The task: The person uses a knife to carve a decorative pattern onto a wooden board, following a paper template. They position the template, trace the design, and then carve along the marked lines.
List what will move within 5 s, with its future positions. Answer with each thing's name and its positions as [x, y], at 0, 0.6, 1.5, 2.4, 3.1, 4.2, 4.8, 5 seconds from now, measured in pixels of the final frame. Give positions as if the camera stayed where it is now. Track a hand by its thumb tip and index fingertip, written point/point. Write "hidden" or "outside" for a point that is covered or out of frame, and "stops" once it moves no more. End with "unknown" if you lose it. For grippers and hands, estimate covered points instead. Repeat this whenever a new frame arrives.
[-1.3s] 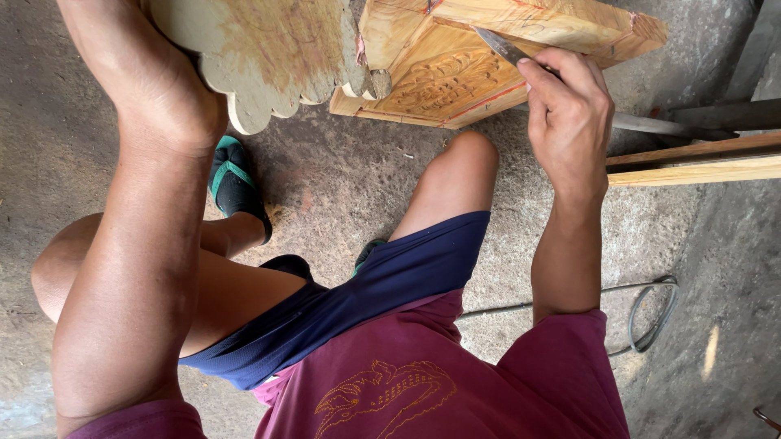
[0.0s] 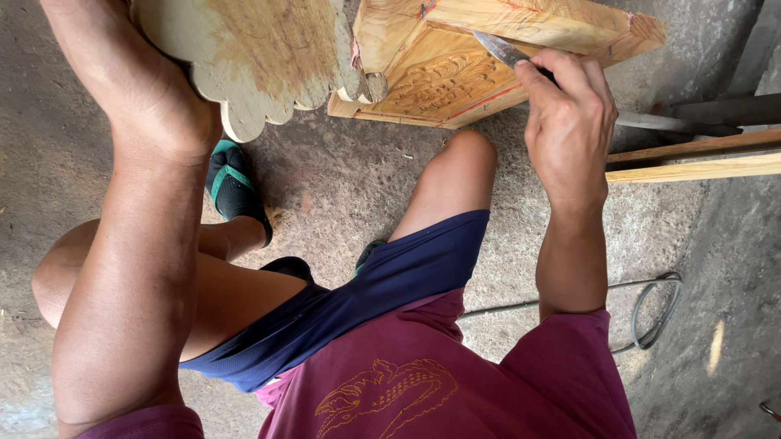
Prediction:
black-handled knife: [514, 57] [505, 72] [483, 55] [546, 62] [561, 86] [557, 66] [559, 70] [543, 68]
scalloped wooden board with putty: [254, 54] [257, 55] [264, 54] [266, 60] [265, 59] [267, 65] stops
left hand: outside outside outside [91, 3]/outside [88, 5]/outside [79, 18]/outside stops
right hand: [540, 88]/[525, 67] [524, 103]/[518, 87] [505, 88]/[495, 67] [574, 93]/[559, 69] [586, 108]/[583, 88] [574, 92]/[578, 68] [572, 92]/[574, 68] [558, 91]/[561, 67]

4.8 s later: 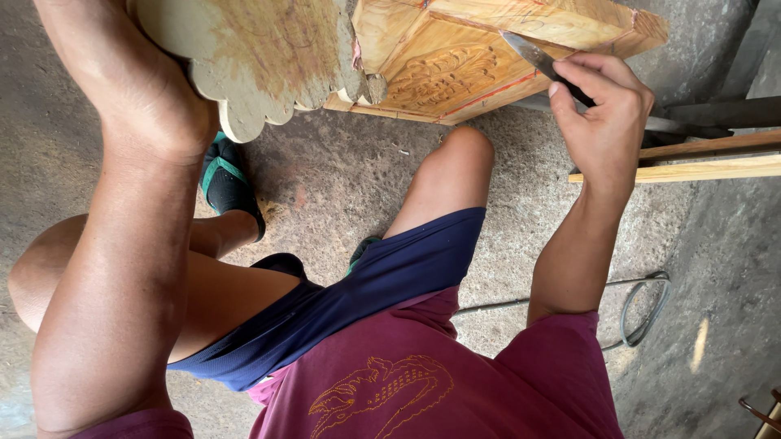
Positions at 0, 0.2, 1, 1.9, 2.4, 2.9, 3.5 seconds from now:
black-handled knife: [544, 63] [528, 61] [521, 60] [515, 58] [495, 57] [468, 87] [415, 112]
scalloped wooden board with putty: [250, 54] [244, 54] [248, 56] [246, 53] [249, 55] [239, 45] outside
left hand: outside [48, 2]/outside [45, 3]/outside [41, 5]/outside [35, 5]/outside outside outside
right hand: [557, 86]/[559, 62] [543, 84]/[546, 61] [536, 81]/[537, 59] [530, 81]/[533, 57] [513, 78]/[512, 55] [479, 107]/[487, 78] [415, 129]/[426, 112]

